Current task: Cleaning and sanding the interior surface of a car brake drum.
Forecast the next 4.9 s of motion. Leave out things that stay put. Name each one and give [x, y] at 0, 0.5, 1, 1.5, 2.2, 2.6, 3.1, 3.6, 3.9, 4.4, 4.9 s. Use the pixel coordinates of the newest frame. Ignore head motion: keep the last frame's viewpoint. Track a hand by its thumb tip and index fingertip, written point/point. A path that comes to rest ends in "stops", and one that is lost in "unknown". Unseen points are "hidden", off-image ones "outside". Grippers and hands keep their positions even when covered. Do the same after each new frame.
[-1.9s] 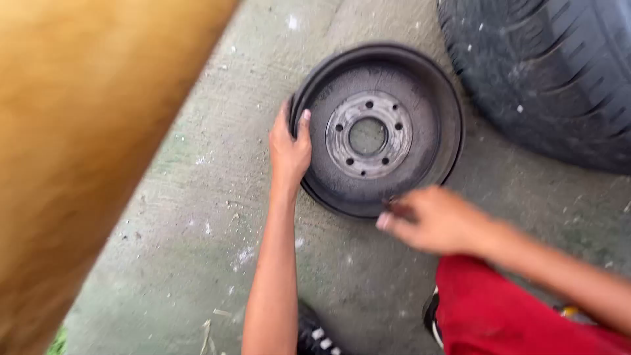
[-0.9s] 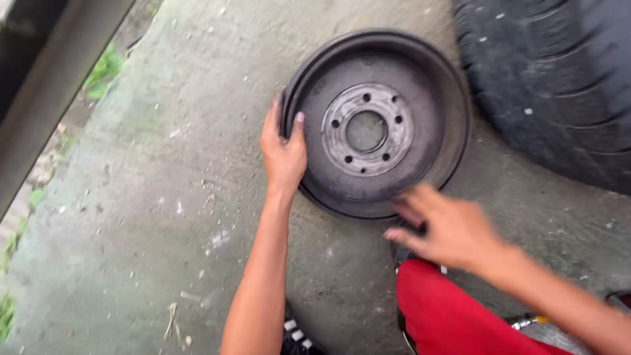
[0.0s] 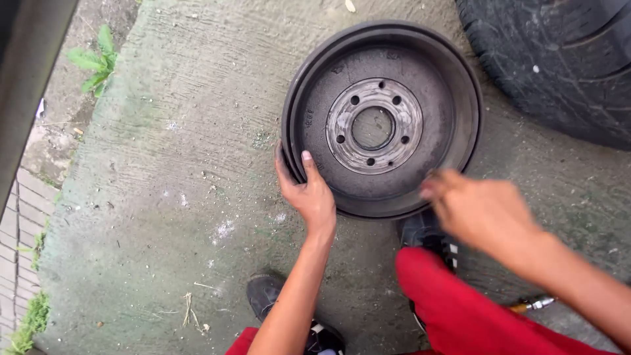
dark metal brake drum: [382, 120] [384, 119] [390, 112] [369, 135] [369, 112] [378, 122] [388, 90] [380, 114] stops
folded reddish sandpaper: [399, 212] [392, 204] [383, 206] [416, 179] [385, 137] [356, 190] [359, 166] [400, 119] [396, 121] [384, 133] [404, 103]
left hand: [307, 149]/[284, 138] [302, 124]/[282, 109] [337, 67]/[330, 36] [303, 142]/[284, 104] [315, 193]/[299, 155] [337, 192]/[319, 147] [343, 197]/[336, 134] [342, 200]/[341, 132] [343, 198]/[342, 128] stops
right hand: [408, 210]/[411, 196] [397, 205]/[402, 199] [402, 210]/[395, 200] [421, 187]/[410, 176] [393, 165]/[388, 138] [381, 186]/[370, 153] [396, 179]/[384, 152] [396, 161]/[393, 143] [393, 154]/[396, 136] [392, 158]/[390, 134] [399, 140]/[394, 108]

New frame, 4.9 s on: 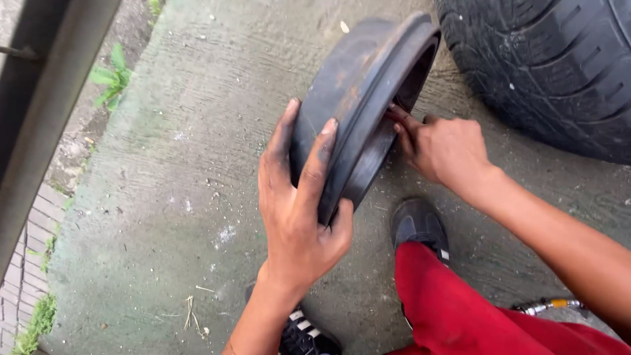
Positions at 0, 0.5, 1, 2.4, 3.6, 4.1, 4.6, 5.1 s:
dark metal brake drum: [363, 114] [362, 118] [363, 127] [363, 138] [358, 118] [372, 116] [369, 119] [384, 105]
folded reddish sandpaper: [394, 113] [390, 119] [391, 132] [368, 174] hidden hidden [360, 219] [416, 157]
left hand: [334, 196]/[330, 126] [335, 194]/[328, 124] [337, 196]/[329, 129] [328, 203]/[320, 148] [349, 157]/[354, 70] [366, 140]/[389, 54] [372, 117]/[376, 74] [359, 162]/[339, 87]
right hand: [391, 148]/[386, 118] [387, 149]/[380, 118] [382, 161]/[389, 154] [350, 192]/[343, 179] [419, 131]/[410, 106] [346, 220]/[336, 193] [358, 237]/[344, 205] [480, 106]/[376, 131]

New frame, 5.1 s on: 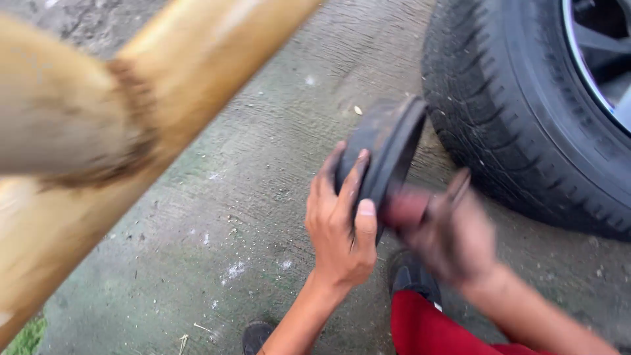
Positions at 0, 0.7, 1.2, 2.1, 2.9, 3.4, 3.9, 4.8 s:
dark metal brake drum: [381, 163] [390, 163] [387, 157] [389, 172] [374, 194] [381, 205] [376, 190] [385, 174]
folded reddish sandpaper: [404, 207] [414, 178] [381, 266] [355, 243] [391, 177] hidden hidden hidden
left hand: [362, 199]/[350, 149] [373, 199]/[362, 159] [397, 208]/[359, 158] [368, 200]/[363, 157] [344, 212]/[341, 174] [372, 222]/[365, 186] [358, 214]/[355, 174] [372, 211]/[362, 161]
right hand: [447, 171]/[374, 186] [453, 188]/[379, 206] [376, 308]/[380, 278] [364, 280]/[354, 242] [400, 195]/[397, 178] [414, 192]/[415, 188] unknown

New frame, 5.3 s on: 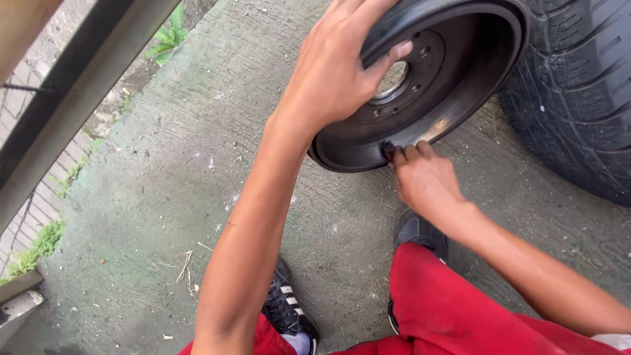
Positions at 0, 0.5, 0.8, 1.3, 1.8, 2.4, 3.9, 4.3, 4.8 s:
dark metal brake drum: [416, 81] [431, 74] [422, 77] [418, 74] [335, 114] [332, 140] [345, 165] [348, 146] [358, 148]
folded reddish sandpaper: [388, 151] hidden hidden hidden [374, 176] [386, 167] [313, 194] [316, 211] [300, 207]
left hand: [400, 56]/outside [437, 91]/[421, 22] [436, 89]/[432, 26] [419, 83]/[430, 13] [274, 106]/[250, 73] [268, 164]/[247, 155] [265, 214]/[253, 188] [289, 181]/[259, 153] [274, 163]/[262, 142]
right hand: [393, 171]/[393, 157] [363, 180]/[361, 170] [365, 187]/[356, 167] [350, 190]/[347, 173] [388, 190]/[378, 171] [403, 180]/[375, 164] [318, 197]/[320, 185] [326, 229]/[322, 212] [304, 249]/[316, 216]

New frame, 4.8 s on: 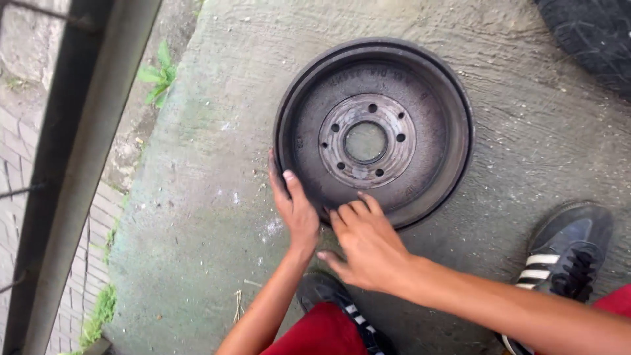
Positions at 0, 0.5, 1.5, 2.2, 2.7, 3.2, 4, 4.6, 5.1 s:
dark metal brake drum: [373, 135] [388, 128] [387, 132] [387, 131] [388, 132] [386, 131] [385, 136] [385, 133] [382, 139]
folded reddish sandpaper: [328, 213] [363, 220] [321, 205] [327, 202] [297, 170] [312, 194] [292, 152] [291, 153] [298, 123]
left hand: [290, 173]/[274, 152] [277, 173]/[271, 148] [266, 179]/[264, 148] [275, 175]/[267, 145] [274, 180]/[265, 148] [275, 177]/[267, 148] [276, 173]/[266, 148] [280, 173]/[268, 149] [283, 171]/[273, 149]
right hand: [343, 259]/[348, 219] [339, 269]/[358, 220] [310, 244]/[319, 196] [313, 236]/[321, 198] [298, 217]/[302, 184] [311, 221]/[306, 193] [289, 196]/[291, 164] [284, 190]/[291, 155] [283, 156]/[292, 136]

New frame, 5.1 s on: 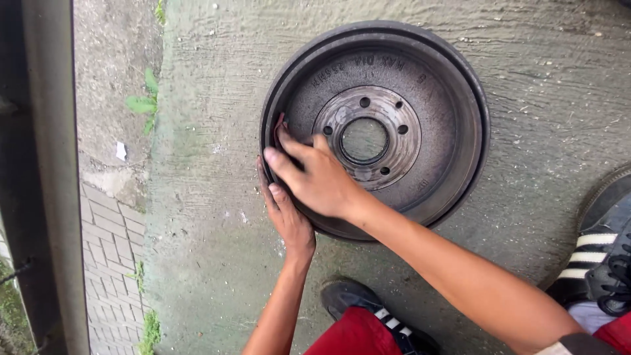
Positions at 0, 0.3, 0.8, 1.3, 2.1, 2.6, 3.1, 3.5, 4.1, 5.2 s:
dark metal brake drum: [375, 131] [373, 134] [377, 121] [380, 124] [384, 120] [361, 120] [364, 120] [361, 120] [354, 126] [343, 127]
folded reddish sandpaper: [281, 126] [282, 127] [281, 156] [300, 76] [290, 96] [352, 97] [418, 98] [474, 99] [396, 54] hidden
left hand: [277, 181]/[264, 156] [274, 181]/[265, 155] [279, 179]/[263, 153] [290, 173]/[265, 150] [290, 181]/[268, 156] [291, 175]/[251, 151] [302, 167]/[260, 140] [303, 165]/[260, 139] [300, 168]/[251, 141] [300, 164]/[249, 140]
right hand: [270, 170]/[279, 140] [274, 175]/[279, 145] [259, 189]/[276, 144] [287, 82]/[291, 69] [261, 161]/[279, 112] [438, 190]/[463, 149] [527, 92]/[487, 67] [526, 93]/[485, 66] [427, 69]/[419, 54] [496, 64]/[512, 54]

